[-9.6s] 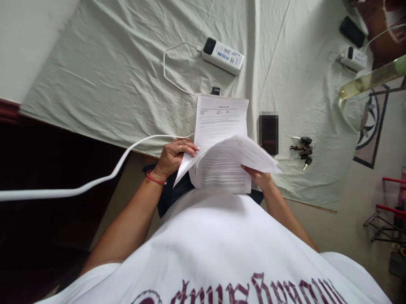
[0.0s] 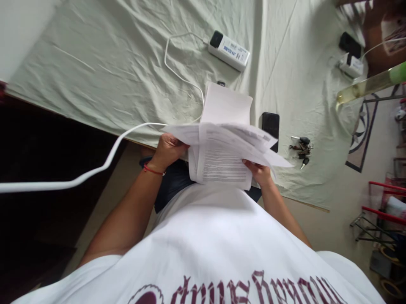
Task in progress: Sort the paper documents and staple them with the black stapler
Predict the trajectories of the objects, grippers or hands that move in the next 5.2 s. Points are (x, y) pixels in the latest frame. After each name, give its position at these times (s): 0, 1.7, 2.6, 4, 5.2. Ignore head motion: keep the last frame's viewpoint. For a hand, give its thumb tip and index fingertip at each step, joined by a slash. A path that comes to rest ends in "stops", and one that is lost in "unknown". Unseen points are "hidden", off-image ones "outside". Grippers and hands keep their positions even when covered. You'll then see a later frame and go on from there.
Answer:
stack of printed paper documents: (222, 150) (227, 133) (253, 138) (237, 156) (230, 151)
left hand: (195, 142)/(193, 139) (202, 132)/(205, 125) (213, 129)/(218, 104) unknown
right hand: (244, 160)/(246, 154) (242, 151)/(246, 143) unknown

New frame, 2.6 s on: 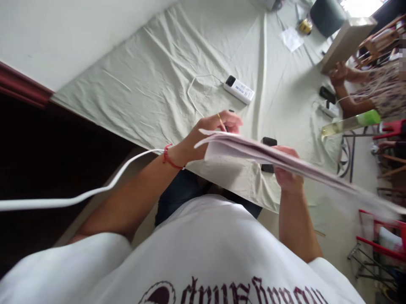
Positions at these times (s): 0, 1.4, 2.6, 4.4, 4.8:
stack of printed paper documents: (266, 156) (245, 172) (240, 166) (234, 162) (235, 162)

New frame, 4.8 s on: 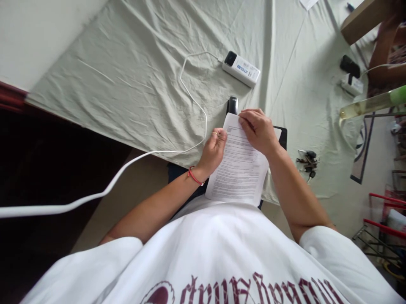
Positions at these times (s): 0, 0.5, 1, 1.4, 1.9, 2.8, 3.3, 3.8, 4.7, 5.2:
stack of printed paper documents: (240, 160) (238, 163) (233, 161) (233, 162) (232, 166) (236, 166) (235, 167) (237, 166) (226, 147) (237, 133)
black stapler: (232, 106) (232, 106) (232, 106) (232, 106) (232, 106) (232, 106) (230, 120) (227, 115) (240, 95) (240, 95)
left hand: (226, 129)/(228, 138) (234, 144)/(233, 146) (230, 137)/(231, 145) (226, 137)/(228, 142) (222, 142)/(219, 146) (219, 145)/(219, 154) (219, 144)/(219, 153) (231, 158)/(227, 168) (209, 150)/(211, 150) (212, 147)/(206, 150)
right hand: (241, 119)/(235, 122) (233, 121)/(226, 122) (238, 123)/(233, 125) (242, 123)/(238, 128) (235, 127)/(236, 135) (242, 100)/(239, 102) (220, 95)/(218, 95) (228, 92)/(224, 90) (251, 150)/(249, 144) (257, 139)/(256, 140)

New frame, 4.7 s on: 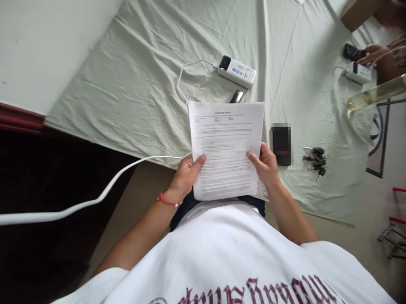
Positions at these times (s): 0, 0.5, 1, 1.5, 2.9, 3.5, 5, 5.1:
stack of printed paper documents: (226, 150) (236, 136) (233, 138) (233, 137) (238, 134) (235, 137) (234, 141) (234, 141)
left hand: (208, 155)/(211, 154) (212, 151)/(207, 155) (198, 148)/(197, 152) (196, 147)/(195, 150) (196, 147)/(193, 149) (201, 147)/(195, 152) (203, 147)/(195, 149) (205, 148)/(198, 149)
right hand: (251, 152)/(250, 145) (257, 140)/(257, 140) (257, 139)/(258, 137) (258, 140)/(259, 142) (265, 140)/(262, 140) (257, 144)/(257, 139) (257, 143)/(255, 144) (257, 144)/(255, 144)

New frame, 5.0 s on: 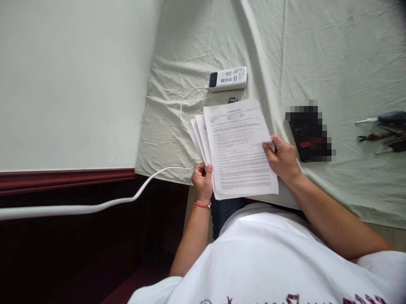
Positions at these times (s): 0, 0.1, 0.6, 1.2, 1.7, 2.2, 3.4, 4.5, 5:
left hand: (210, 165)/(207, 167) (211, 165)/(210, 166) (212, 166)/(209, 168) (209, 165)/(208, 168) (206, 165)/(198, 165) (208, 166)/(208, 161) (202, 165)/(204, 173) (209, 167)/(209, 171) (206, 168)/(208, 167)

